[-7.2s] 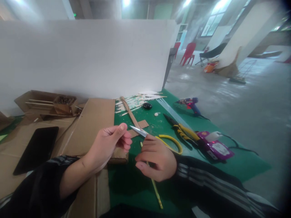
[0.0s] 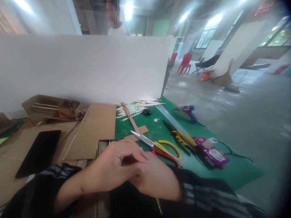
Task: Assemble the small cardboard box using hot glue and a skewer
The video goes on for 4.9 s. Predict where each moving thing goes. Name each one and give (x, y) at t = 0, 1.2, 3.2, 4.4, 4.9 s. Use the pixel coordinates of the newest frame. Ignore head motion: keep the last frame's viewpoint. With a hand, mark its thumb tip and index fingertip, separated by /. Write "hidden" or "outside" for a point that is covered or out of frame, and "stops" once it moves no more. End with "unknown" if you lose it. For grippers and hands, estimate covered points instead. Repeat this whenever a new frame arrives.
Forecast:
left hand: (146, 164)/(146, 167) (146, 174)/(153, 174) (127, 134)/(124, 142) (126, 138)/(124, 145) (128, 141)/(126, 147)
right hand: (124, 171)/(121, 168) (128, 201)/(130, 201) unknown

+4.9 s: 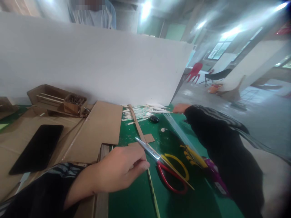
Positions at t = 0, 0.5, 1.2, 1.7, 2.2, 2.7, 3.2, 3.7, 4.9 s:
left hand: (146, 162)/(142, 169) (145, 161)/(142, 167) (144, 160)/(141, 163) (143, 158)/(139, 160) (150, 165)/(145, 165) (151, 168)/(140, 168) (150, 169)/(137, 169) (150, 163)/(149, 163) (141, 141)/(147, 159)

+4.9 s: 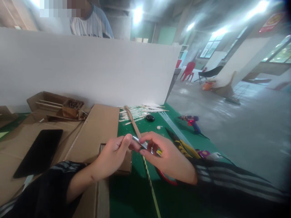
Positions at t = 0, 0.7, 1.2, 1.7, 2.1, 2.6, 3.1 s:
small cardboard box: (125, 164) (125, 164) (121, 164) (135, 160) (141, 167) (146, 167) (146, 166)
left hand: (132, 134)/(139, 150) (135, 140)/(138, 148) (115, 176)/(128, 149) (132, 177)/(132, 148) (145, 182)/(143, 156) (137, 199)/(147, 160) (138, 196)/(143, 157)
right hand: (141, 150)/(139, 145) (159, 143)/(155, 146) unknown

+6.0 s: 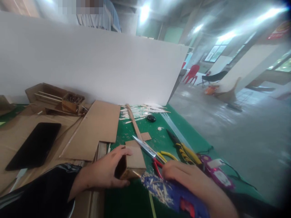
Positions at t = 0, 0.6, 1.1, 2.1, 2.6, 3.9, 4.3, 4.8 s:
blue hot glue gun: hidden (162, 190) (160, 186) (162, 185) (164, 186) (168, 186) (170, 186) (173, 186)

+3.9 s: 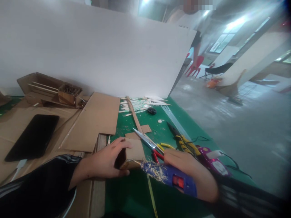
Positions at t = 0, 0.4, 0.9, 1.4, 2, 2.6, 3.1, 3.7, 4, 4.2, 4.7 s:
blue hot glue gun: (169, 176) (171, 176) (174, 176) (177, 176) (178, 175) (181, 175) (182, 175) (185, 174) (182, 175) (182, 175) (185, 170)
right hand: (165, 178)/(166, 172) (167, 172)/(171, 173) (169, 171)/(174, 173) (169, 173)/(173, 172) (173, 175)/(174, 172) (175, 173)/(175, 171) (177, 175)/(175, 171) (180, 174)/(182, 173) (179, 177)/(177, 171) (178, 177)/(176, 170) (178, 167)/(178, 162)

